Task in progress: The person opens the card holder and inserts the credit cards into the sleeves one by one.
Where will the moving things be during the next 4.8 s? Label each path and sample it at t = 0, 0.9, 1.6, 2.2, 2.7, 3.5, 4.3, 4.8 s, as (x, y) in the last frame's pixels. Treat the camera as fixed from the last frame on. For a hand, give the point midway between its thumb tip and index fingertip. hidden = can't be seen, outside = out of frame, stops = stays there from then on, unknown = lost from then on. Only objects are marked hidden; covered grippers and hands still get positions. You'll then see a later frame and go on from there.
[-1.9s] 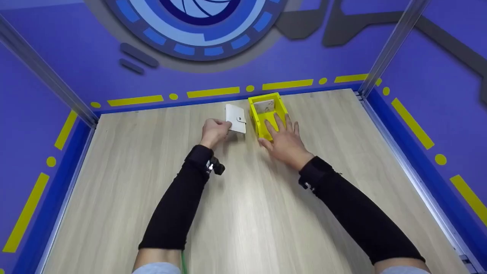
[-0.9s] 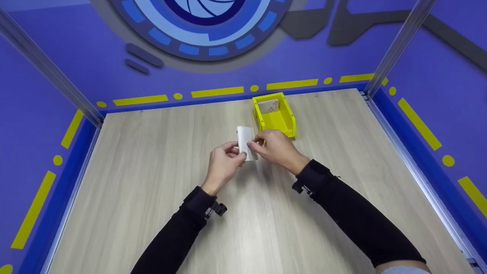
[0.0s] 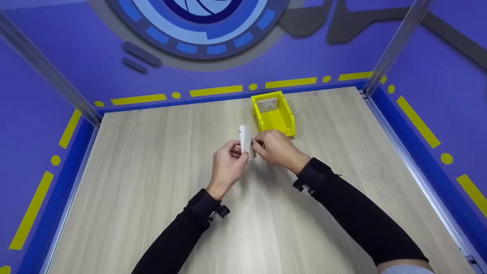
white card holder with clear sleeves: (246, 142) (240, 140) (245, 144) (245, 149) (246, 150) (253, 155) (249, 159) (249, 165)
left hand: (248, 152) (237, 150) (240, 155) (240, 157) (241, 158) (236, 153) (235, 159) (234, 167)
right hand: (258, 149) (260, 139) (257, 140) (256, 145) (257, 146) (267, 151) (269, 152) (271, 158)

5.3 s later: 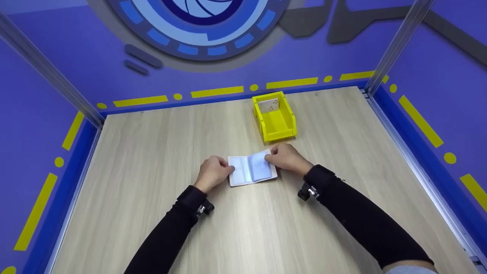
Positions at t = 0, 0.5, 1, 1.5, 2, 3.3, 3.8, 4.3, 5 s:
right hand: (274, 162) (274, 161) (268, 153) (267, 156) (268, 160) (267, 157) (266, 157) (265, 158) (258, 155)

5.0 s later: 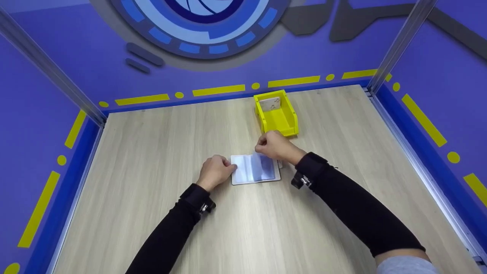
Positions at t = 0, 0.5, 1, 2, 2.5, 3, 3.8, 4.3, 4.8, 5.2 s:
right hand: (259, 154) (253, 155) (243, 158) (252, 155) (260, 158) (271, 137) (284, 108) (283, 105) (282, 102) (281, 97)

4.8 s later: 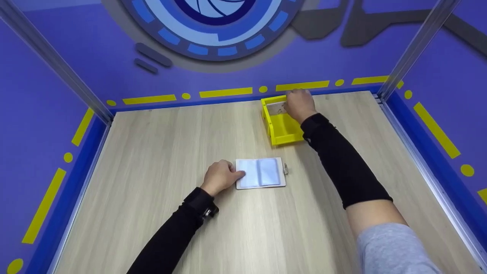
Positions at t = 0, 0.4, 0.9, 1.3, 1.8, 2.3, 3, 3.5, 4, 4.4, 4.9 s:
pale pink patterned card: (277, 109) (277, 109) (277, 109) (277, 109) (277, 107) (278, 106) (274, 102) (261, 141) (265, 163) (267, 166) (265, 168)
right hand: (289, 106) (289, 102) (287, 102) (287, 101) (287, 99) (289, 104) (285, 110) (275, 149) (279, 171) (283, 173) (280, 176)

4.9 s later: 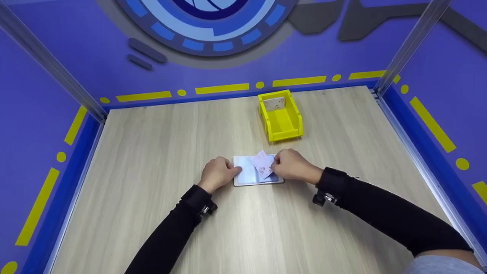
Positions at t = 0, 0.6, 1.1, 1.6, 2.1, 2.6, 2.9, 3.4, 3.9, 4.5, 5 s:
pale pink patterned card: (263, 164) (260, 165) (257, 167) (254, 168) (249, 168) stops
right hand: (278, 172) (275, 174) (272, 177) (271, 176) (265, 178) (263, 178) (263, 178) (267, 160) (273, 159) stops

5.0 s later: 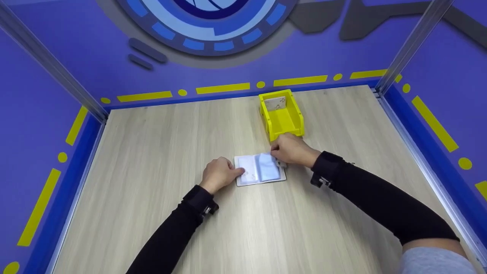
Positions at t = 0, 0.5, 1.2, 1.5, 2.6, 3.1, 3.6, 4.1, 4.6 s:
right hand: (274, 158) (272, 155) (264, 154) (258, 155) (248, 162) (250, 159) (258, 159) (263, 152) (276, 128)

